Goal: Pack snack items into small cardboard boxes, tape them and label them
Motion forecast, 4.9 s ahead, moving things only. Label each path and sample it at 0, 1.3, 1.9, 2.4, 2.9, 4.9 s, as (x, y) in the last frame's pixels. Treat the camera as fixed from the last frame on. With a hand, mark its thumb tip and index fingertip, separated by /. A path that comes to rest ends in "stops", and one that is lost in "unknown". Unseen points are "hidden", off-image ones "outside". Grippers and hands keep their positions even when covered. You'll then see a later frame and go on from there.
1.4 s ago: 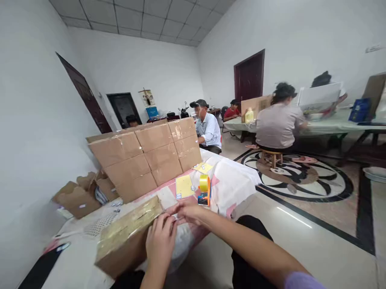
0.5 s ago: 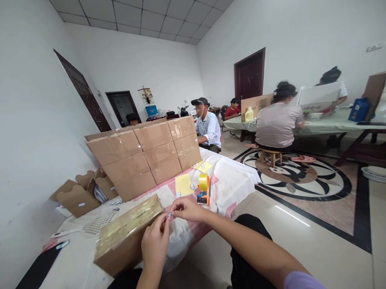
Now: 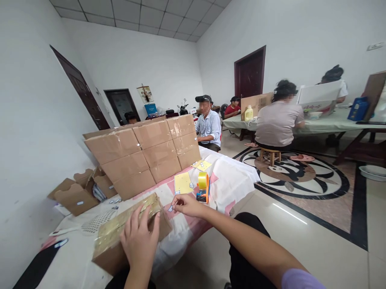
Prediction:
taped cardboard box: (128, 234) (128, 230) (127, 230) (125, 232) (171, 161) (206, 155)
small blue-and-white label: (171, 209) (163, 224) (161, 222) hidden hidden (211, 160)
left hand: (155, 215)/(150, 207) (144, 223)/(146, 221) (149, 224)/(148, 221) (147, 226)/(146, 222) (139, 228)/(139, 216) unknown
right hand: (170, 209)/(173, 208) (160, 226)/(164, 222) (160, 223)/(166, 212) (148, 246)/(148, 202) (184, 170)/(192, 152) unknown

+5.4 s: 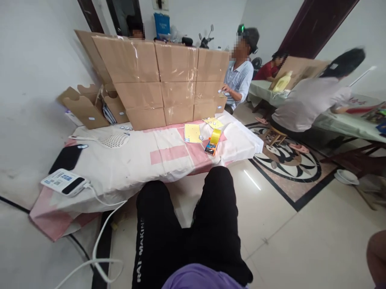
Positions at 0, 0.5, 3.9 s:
small cardboard box with notched flaps: (84, 108) (84, 108) (147, 145)

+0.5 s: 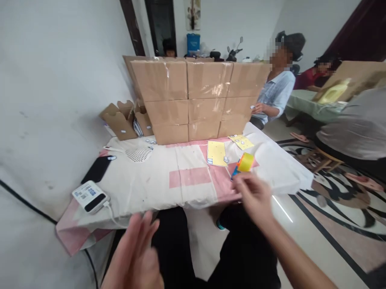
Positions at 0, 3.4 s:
small cardboard box with notched flaps: (119, 123) (168, 167)
right hand: (235, 182)/(231, 184) (181, 232)/(175, 226)

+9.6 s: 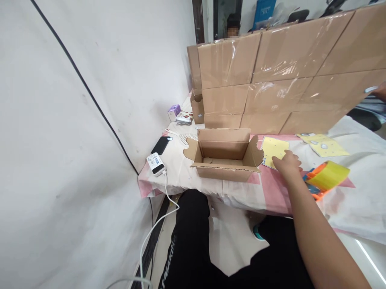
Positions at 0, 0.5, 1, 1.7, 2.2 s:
yellow label sheet: (274, 152) (274, 152) (274, 154) (269, 147) (267, 146)
right hand: (272, 157)/(285, 151) (277, 158)/(289, 152) (282, 156)/(287, 148) (276, 157)/(280, 152) (276, 160)/(275, 152)

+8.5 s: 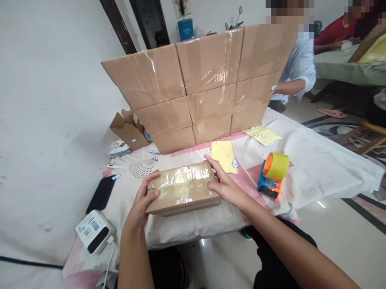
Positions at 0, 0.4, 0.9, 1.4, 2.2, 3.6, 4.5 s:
orange and blue tape dispenser with yellow tape: (273, 176) (273, 176) (273, 176) (264, 186) (256, 192) (256, 183) (264, 186)
left hand: (160, 190)/(158, 176) (158, 190)/(155, 176) (186, 208)/(185, 192) (204, 205)/(195, 196) (203, 202)/(197, 184) (254, 240)/(240, 254) (257, 242)/(242, 225)
right hand: (207, 185)/(204, 156) (232, 167)/(235, 151) (270, 165)/(269, 165) (262, 175)/(258, 173) (258, 175)/(250, 172) (281, 168)/(267, 177) (268, 176)/(265, 179)

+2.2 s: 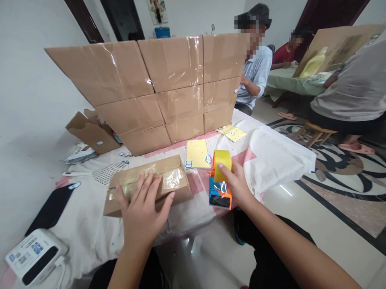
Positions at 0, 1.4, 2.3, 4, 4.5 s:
orange and blue tape dispenser with yellow tape: (221, 179) (223, 173) (227, 173) (216, 188) (226, 179)
left hand: (171, 196)/(164, 176) (218, 223)/(206, 239) (222, 225)/(213, 214) (207, 219)/(198, 199) (218, 227)/(215, 232)
right hand: (219, 162)/(215, 161) (238, 154)/(230, 165) (227, 161)/(227, 166) (227, 173)/(210, 174) (238, 167)/(223, 166)

